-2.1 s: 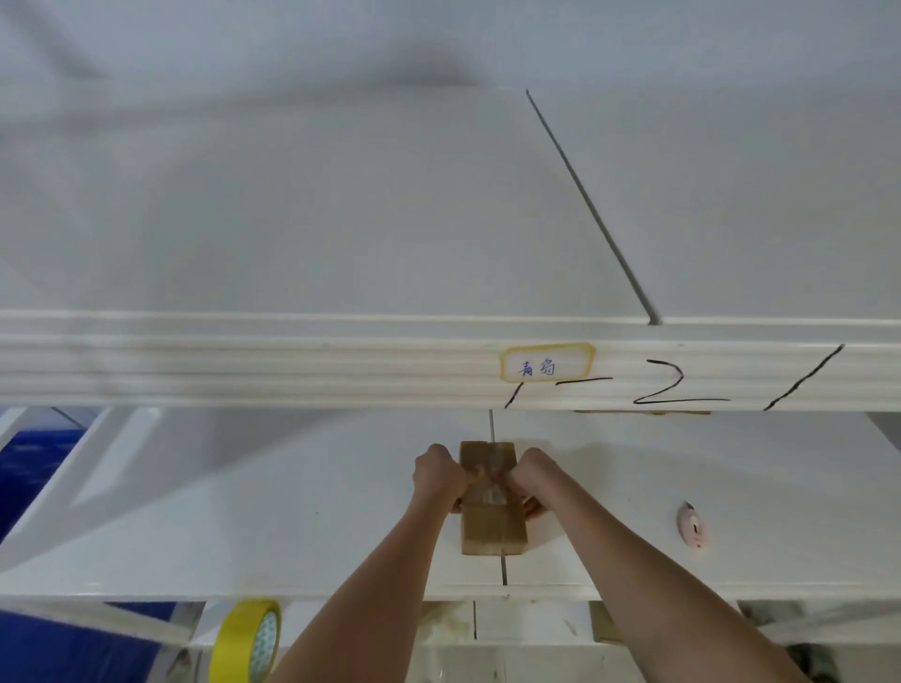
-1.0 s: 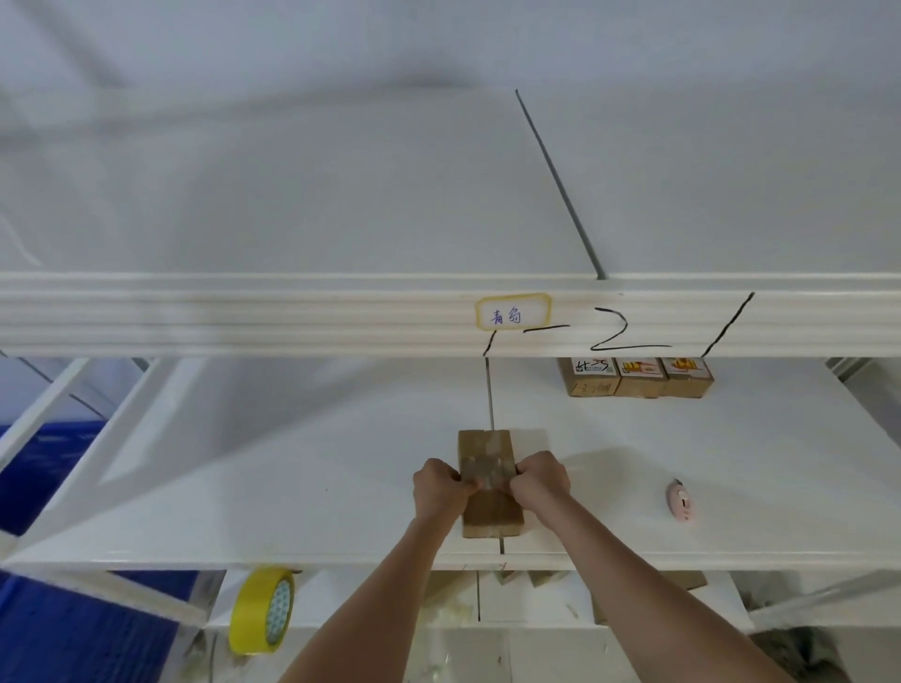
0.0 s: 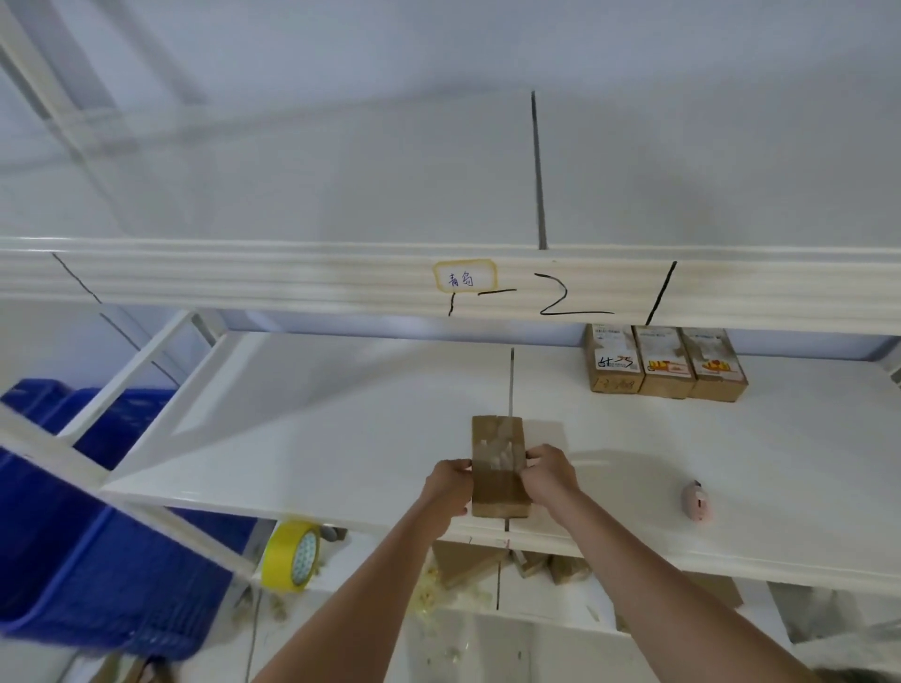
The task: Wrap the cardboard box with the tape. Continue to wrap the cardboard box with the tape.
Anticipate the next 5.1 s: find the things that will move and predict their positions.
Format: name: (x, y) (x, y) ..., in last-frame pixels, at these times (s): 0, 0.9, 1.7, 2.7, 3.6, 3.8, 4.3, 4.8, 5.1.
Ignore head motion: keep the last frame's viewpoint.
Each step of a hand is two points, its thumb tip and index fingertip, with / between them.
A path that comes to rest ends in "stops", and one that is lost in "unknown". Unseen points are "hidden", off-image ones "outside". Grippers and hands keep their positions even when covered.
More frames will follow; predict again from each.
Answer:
yellow roll of tape: (290, 555) (294, 571) (303, 561) (280, 552) (397, 499) (420, 479) (444, 456) (447, 462) (431, 459)
left hand: (464, 480)/(475, 466) (288, 517)/(297, 529) (278, 533)/(279, 536) (263, 516)/(262, 527) (416, 460)/(416, 459) (444, 448)/(433, 445) (460, 422)/(444, 438) (467, 433)/(448, 449) (459, 442)/(434, 441)
right hand: (526, 469)/(520, 466) (333, 527)/(339, 531) (295, 536)/(301, 534) (266, 511)/(279, 515) (428, 445)/(423, 461) (456, 432)/(460, 442) (490, 413)/(496, 426) (506, 438)/(509, 441) (509, 420)/(515, 430)

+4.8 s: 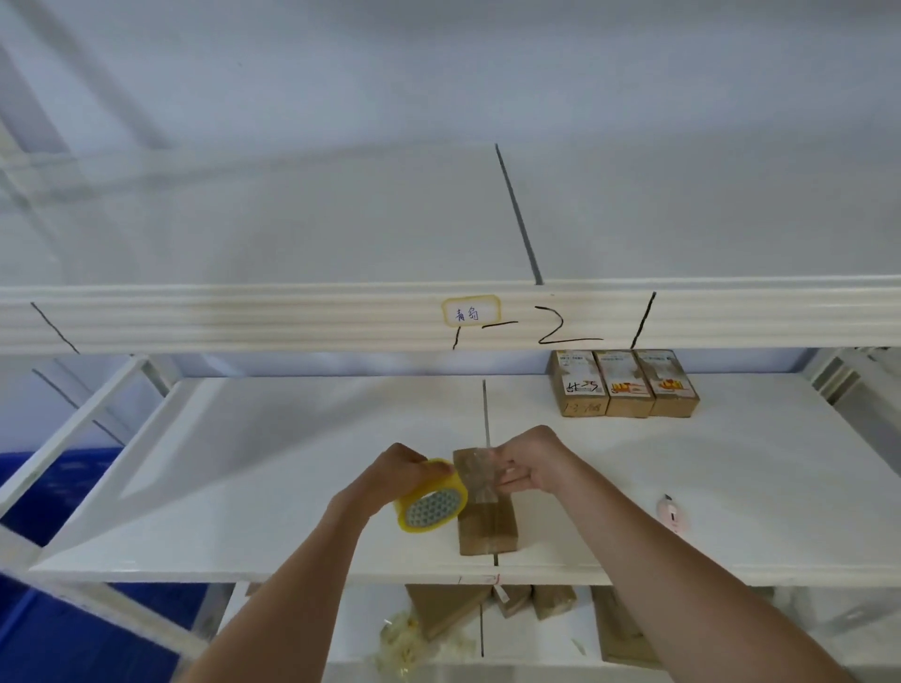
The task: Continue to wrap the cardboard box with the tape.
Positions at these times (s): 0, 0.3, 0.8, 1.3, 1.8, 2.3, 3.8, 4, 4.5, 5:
yellow roll of tape: (431, 497) (411, 495) (420, 500) (420, 500) (419, 505) (421, 506) (417, 500) (414, 500) (415, 500) (408, 504)
left hand: (452, 464)/(434, 483) (444, 474)/(417, 476) (456, 473)/(418, 464) (455, 474)/(418, 461) (456, 480)/(420, 465) (458, 478)/(421, 466) (439, 473)/(413, 485) (442, 472)/(414, 478) (442, 472)/(413, 470) (433, 480)/(406, 464)
right hand: (491, 466)/(493, 469) (492, 448)/(499, 457) (505, 474)/(516, 481) (506, 479)/(518, 486) (502, 487)/(514, 496) (499, 491)/(512, 503) (467, 500)/(485, 494) (467, 499)/(488, 492) (480, 489)/(518, 486) (458, 488)/(514, 484)

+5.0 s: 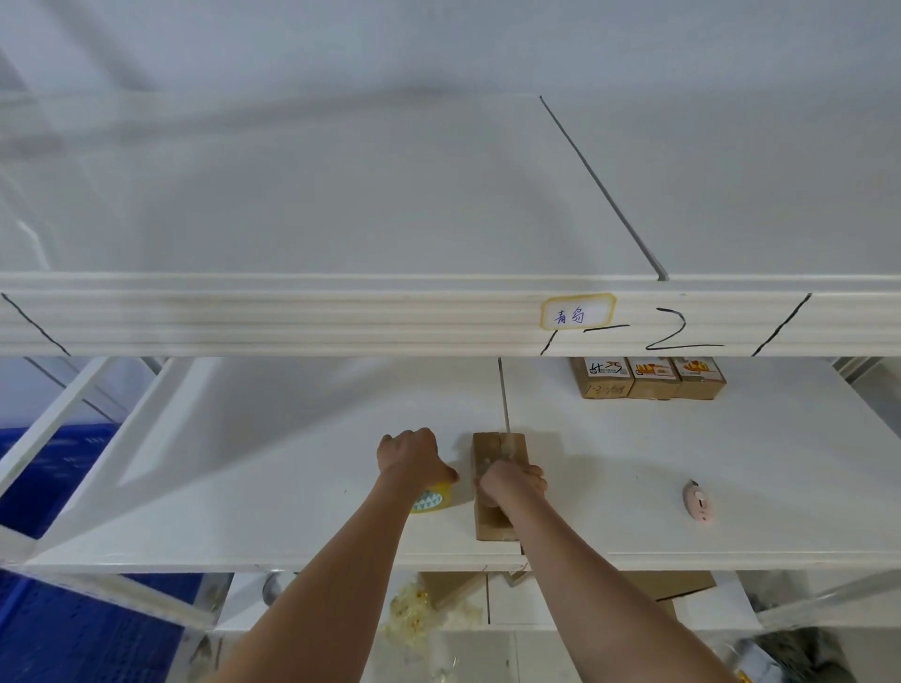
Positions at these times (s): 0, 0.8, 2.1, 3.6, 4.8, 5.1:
small brown cardboard box: (500, 486) (500, 483) (500, 487) (508, 473) (512, 476) (520, 471)
yellow roll of tape: (429, 493) (428, 492) (422, 491) (431, 486) (455, 472) (463, 470)
left hand: (455, 468)/(425, 451) (463, 468)/(424, 458) (454, 463)/(421, 457) (476, 460)/(437, 450) (488, 456)/(470, 438) (498, 457)/(475, 451)
right hand: (479, 474)/(537, 470) (464, 482)/(534, 472) (469, 479)/(509, 473) (493, 470)/(508, 477) (485, 481)/(495, 472) (499, 474)/(505, 465)

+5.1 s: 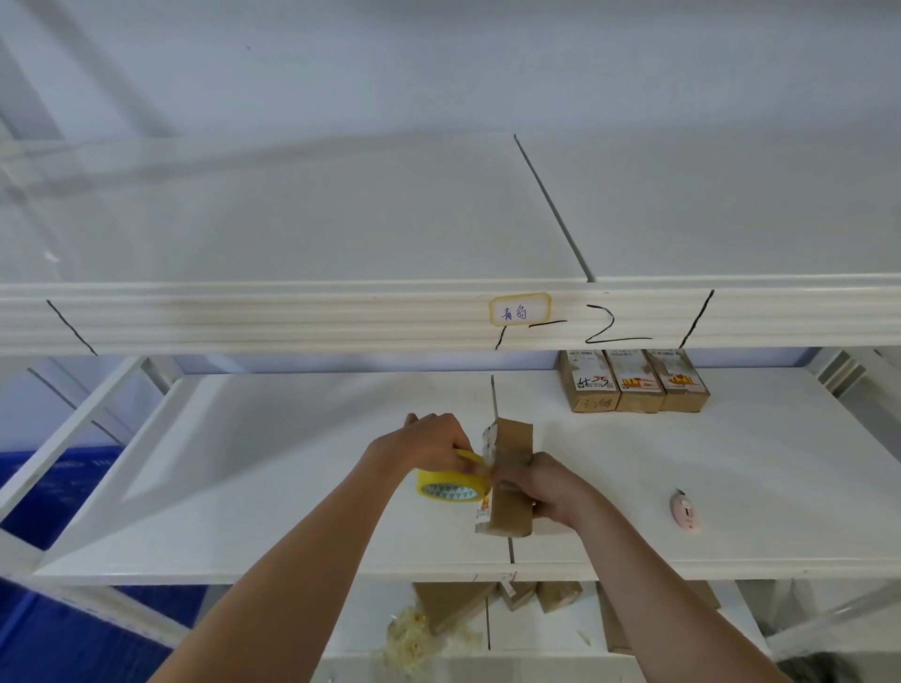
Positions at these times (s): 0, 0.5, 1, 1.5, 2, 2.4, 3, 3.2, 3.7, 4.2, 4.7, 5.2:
yellow roll of tape: (452, 477) (434, 479) (452, 484) (435, 485) (447, 477) (443, 473) (425, 483) (424, 484) (437, 477) (439, 481) (433, 488) (428, 490)
left hand: (484, 464)/(464, 460) (479, 473)/(449, 463) (476, 459)/(446, 470) (482, 456)/(443, 461) (465, 465)/(434, 464) (458, 454)/(426, 461) (460, 466)/(424, 470) (461, 469)/(427, 471) (469, 458)/(444, 459) (472, 459)/(453, 451) (474, 472)/(455, 440) (471, 468)/(458, 446)
right hand: (485, 481)/(493, 473) (491, 482)/(492, 474) (506, 480)/(501, 473) (506, 475)/(497, 466) (514, 467)/(506, 464) (515, 468)/(509, 458) (508, 468)/(497, 455) (502, 472)/(488, 459) (513, 448)/(496, 443) (498, 465)/(494, 444) (502, 463)/(510, 449) (494, 450)/(496, 445)

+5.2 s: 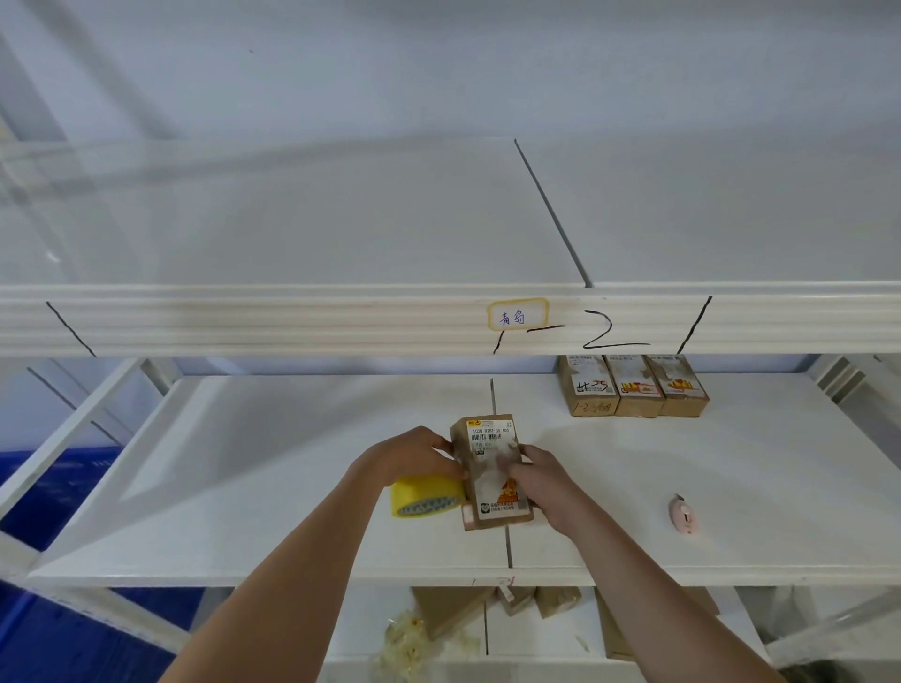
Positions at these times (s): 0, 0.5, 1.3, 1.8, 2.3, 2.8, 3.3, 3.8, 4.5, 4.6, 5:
yellow roll of tape: (427, 493) (423, 492) (440, 483) (417, 475) (426, 474) (439, 474) (447, 475) (442, 478) (418, 477) stops
left hand: (469, 471)/(457, 449) (468, 470)/(456, 444) (448, 471)/(422, 473) (444, 464)/(414, 463) (461, 453)/(426, 459) (470, 451)/(452, 453) (477, 445)/(448, 461) (459, 457)/(424, 460) (459, 464)/(428, 465) (461, 462)/(435, 462) (461, 457)/(438, 450)
right hand: (492, 454)/(494, 449) (459, 480)/(493, 445) (478, 468)/(507, 443) (486, 466)/(499, 452) (492, 461)/(492, 441) (476, 447)/(486, 435) (483, 463)/(484, 452) (492, 470)/(489, 464) (483, 468)/(485, 448) (486, 464)/(485, 445) (481, 442)/(491, 427)

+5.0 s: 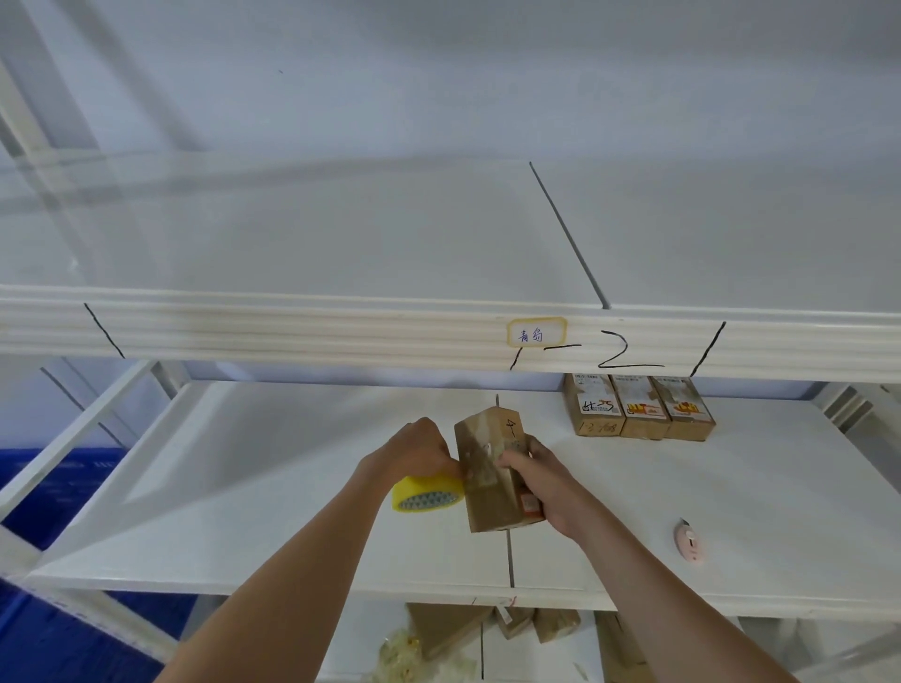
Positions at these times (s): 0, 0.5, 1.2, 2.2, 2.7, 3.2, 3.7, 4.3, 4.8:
small brown cardboard box: (497, 470) (507, 462) (512, 460) (502, 461) (509, 469) (508, 472) (520, 461) (511, 465) (505, 461)
left hand: (467, 472)/(443, 464) (462, 454)/(445, 463) (462, 464)/(425, 470) (476, 463)/(448, 467) (466, 460)/(445, 468) (462, 477)/(424, 482) (458, 451)/(434, 470) (457, 467)/(416, 473) (480, 459)/(445, 472)
right hand: (488, 457)/(497, 442) (489, 466)/(509, 442) (500, 464)/(502, 443) (477, 441)/(502, 445) (490, 462)/(513, 455) (489, 466)/(512, 459) (509, 453)/(523, 450) (506, 457)/(506, 456) (510, 444)/(489, 454)

